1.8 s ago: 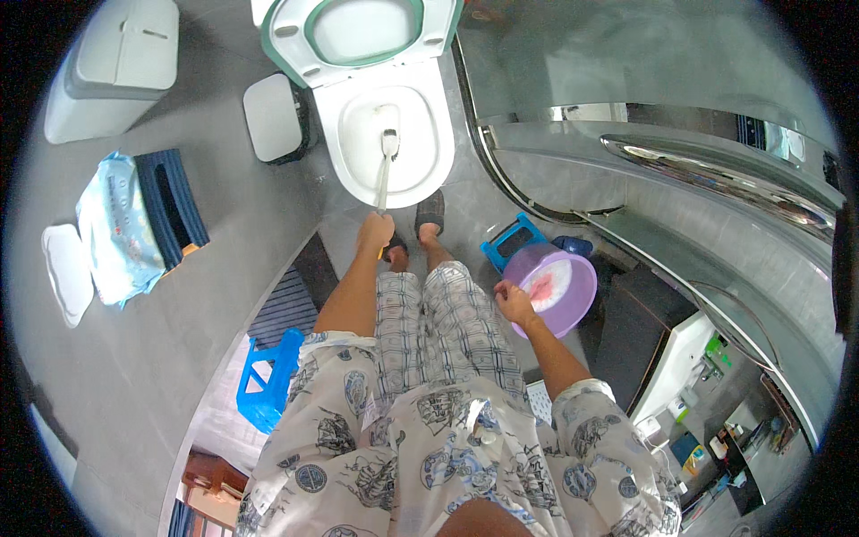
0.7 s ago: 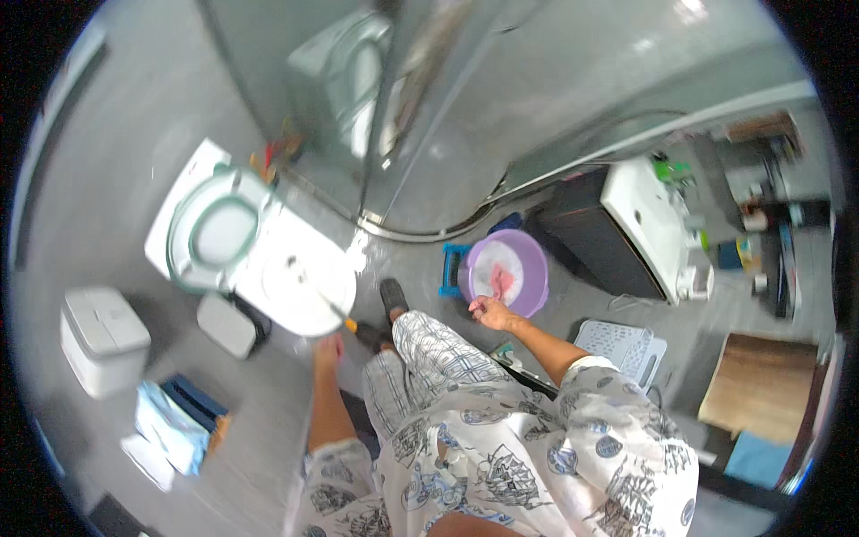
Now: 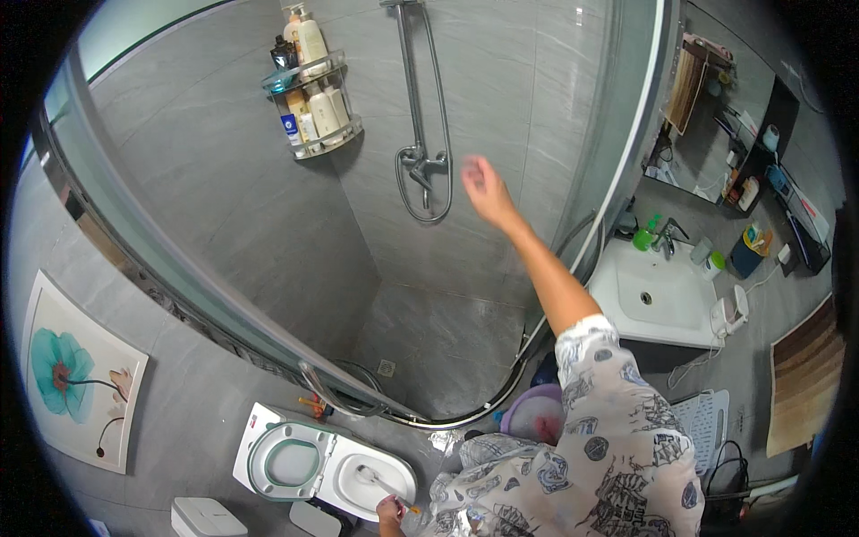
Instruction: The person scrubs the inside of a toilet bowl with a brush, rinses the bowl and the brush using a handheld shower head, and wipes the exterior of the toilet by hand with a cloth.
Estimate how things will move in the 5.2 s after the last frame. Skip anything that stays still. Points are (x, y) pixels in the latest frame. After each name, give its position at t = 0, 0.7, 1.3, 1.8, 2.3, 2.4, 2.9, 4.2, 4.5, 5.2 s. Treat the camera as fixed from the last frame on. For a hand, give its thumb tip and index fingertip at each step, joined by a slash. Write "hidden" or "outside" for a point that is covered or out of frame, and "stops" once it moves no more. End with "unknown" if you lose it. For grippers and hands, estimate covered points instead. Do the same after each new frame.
chrome handheld shower head: hidden hidden hidden (420, 278) (389, 453) (380, 474) (375, 497) (385, 486) (381, 481) (356, 474)
left hand: (393, 498)/(395, 495) (407, 444)/(412, 442) (432, 366)/(438, 357) (448, 262)/(422, 242) (422, 443)/(426, 438) (395, 462)/(406, 459) (383, 489)/(385, 488) (384, 479)/(381, 481) (393, 468)/(391, 470) (383, 465)/(381, 465)
right hand: (462, 174)/(466, 158) outside outside (408, 289)/(419, 263) (427, 443)/(424, 443) (419, 431)/(417, 431) (440, 202)/(438, 200) unknown

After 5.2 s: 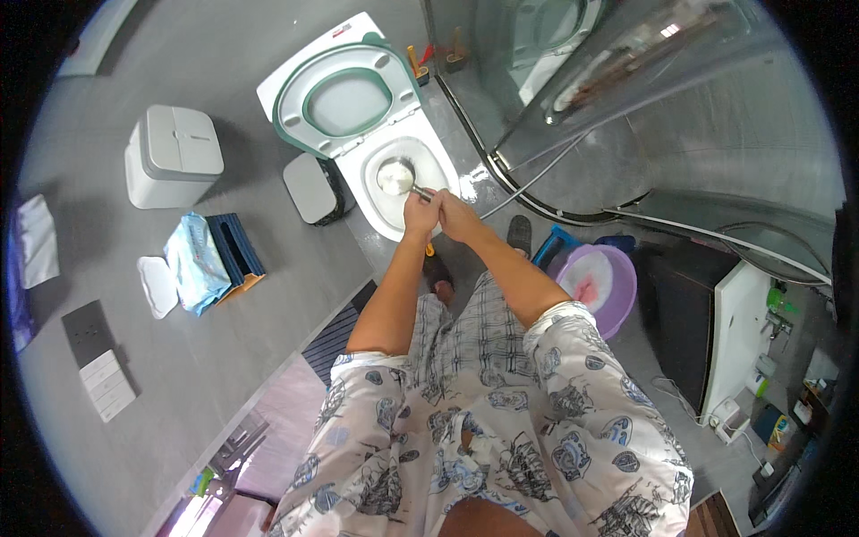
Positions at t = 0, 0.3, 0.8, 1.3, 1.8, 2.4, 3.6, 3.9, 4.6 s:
white toilet brush with orange tip: (429, 247) (429, 247) (424, 215) (415, 220) (400, 217) (402, 219) (391, 230) (390, 232) (378, 238)
chrome handheld shower head: (405, 183) (421, 168) (409, 163) (407, 200) (441, 214) (445, 202) (429, 199) (434, 165) (472, 206)
left hand: (445, 196)/(440, 194) (408, 215)/(407, 207) (442, 247)/(443, 251) (429, 224)/(432, 228) (417, 246)/(422, 250) (425, 260)/(414, 254) (411, 276)/(399, 266) (409, 275)/(398, 266) (399, 276)/(390, 272)
right hand: (446, 213)/(445, 201) (433, 195)/(441, 197) (421, 188)/(428, 193) (426, 215)/(431, 217) (461, 228)/(469, 231) (467, 218)/(473, 219) (452, 214)/(461, 215) (455, 186)/(463, 188) (491, 227)/(500, 230)

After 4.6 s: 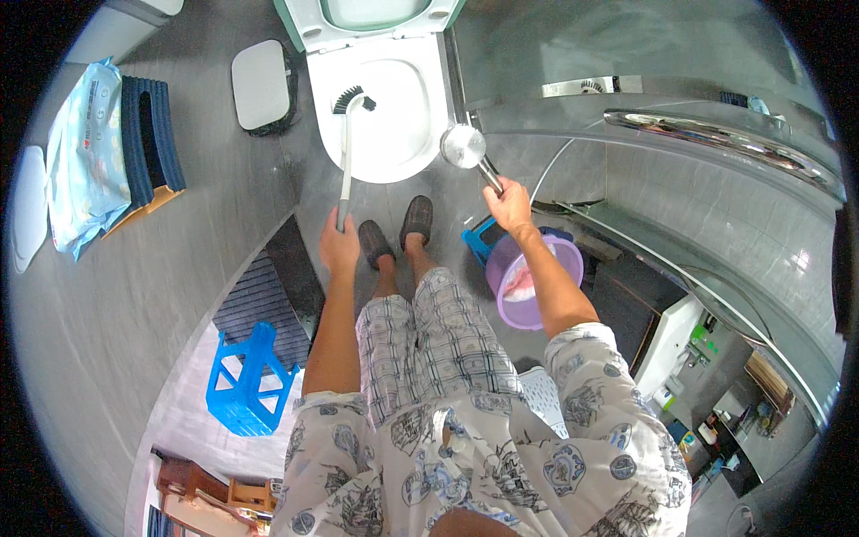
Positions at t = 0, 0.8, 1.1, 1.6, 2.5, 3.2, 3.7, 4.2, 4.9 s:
white toilet brush with orange tip: (346, 161) (347, 178) (345, 173) (342, 161) (355, 181) stops
chrome handheld shower head: (472, 157) (413, 167) (426, 127) (396, 127) (415, 124) (407, 104) (431, 76) (432, 71) (400, 101)
left hand: (349, 217)/(337, 208) (352, 220)/(357, 221) (348, 218)/(355, 219) (345, 211)/(351, 215) (363, 229)/(368, 229) stops
right hand: (489, 188)/(495, 194) (437, 196)/(444, 201) (435, 160)/(446, 173) (407, 132)/(436, 144) (441, 125)/(446, 121) (425, 129)/(434, 133) (435, 88)/(420, 108) (432, 84)/(420, 104) (415, 118)/(422, 141)

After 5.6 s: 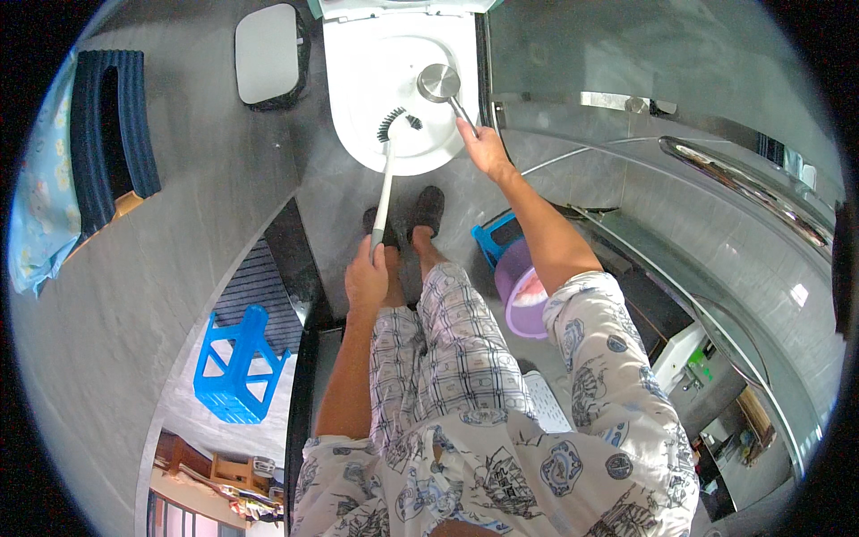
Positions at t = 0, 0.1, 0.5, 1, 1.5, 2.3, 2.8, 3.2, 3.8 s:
white toilet brush with orange tip: (385, 188) (386, 186) (428, 134) (430, 140) (430, 135) (457, 156) (462, 154) (466, 161) (459, 161)
chrome handheld shower head: (447, 94) (449, 94) (464, 80) (434, 110) (444, 105) (451, 121) (439, 134) (420, 112) (430, 115)
left hand: (381, 246)/(370, 234) (376, 246)/(366, 234) (414, 172)/(407, 170) (417, 173)/(418, 179) (423, 184)/(412, 170) (470, 203)/(461, 188) (478, 193)/(468, 180) (479, 205)/(464, 193) (471, 208)/(460, 190)
right hand: (459, 123)/(467, 143) (460, 122)/(468, 142) (479, 108)/(482, 129) (462, 128)/(474, 131) (476, 126)/(477, 135) (487, 139)/(491, 148) (479, 142)/(484, 151) (455, 117)/(465, 131) (465, 125)/(474, 139)

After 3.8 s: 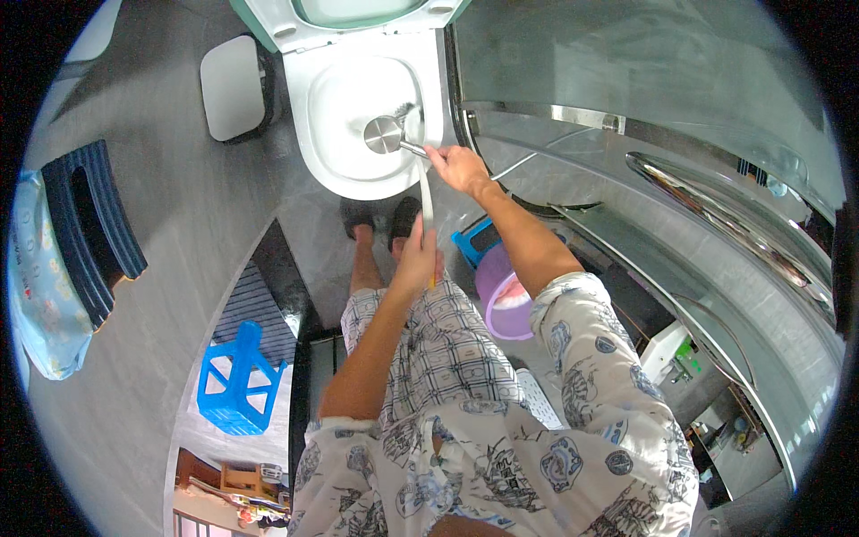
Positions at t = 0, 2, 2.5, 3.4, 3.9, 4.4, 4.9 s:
white toilet brush with orange tip: (424, 188) (308, 169) (348, 214) (335, 221) (310, 157) (312, 148) (347, 109)
chrome handheld shower head: (396, 141) (370, 120) (380, 121) (371, 124) (364, 101) (388, 90) (434, 87)
left hand: (437, 234)/(428, 215) (286, 201)/(286, 197) (328, 258)/(316, 246) (321, 258)/(337, 253) (305, 201)/(318, 201) (302, 189)/(310, 194) (336, 133)/(332, 140)
right hand: (429, 150)/(441, 161) (395, 140)/(398, 170) (399, 147)/(397, 174) (385, 148)/(387, 179) (377, 124)/(382, 157) (398, 114)/(395, 148) (429, 111)/(413, 139)

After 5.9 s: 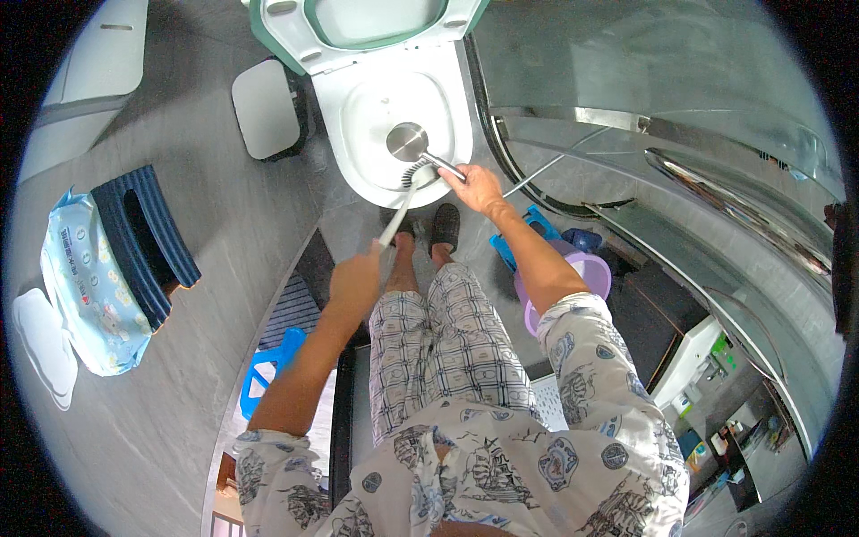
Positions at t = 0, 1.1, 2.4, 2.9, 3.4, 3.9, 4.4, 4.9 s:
white toilet brush with orange tip: (399, 216) (434, 203) (435, 205) (412, 211) (341, 115) (333, 126) (415, 191) (424, 205)
left hand: (380, 264)/(374, 242) (425, 237)/(439, 252) (433, 237)/(427, 224) (403, 251)/(395, 231) (317, 141)/(328, 116) (308, 154)/(310, 140) (419, 206)/(423, 210) (422, 234)/(426, 235)

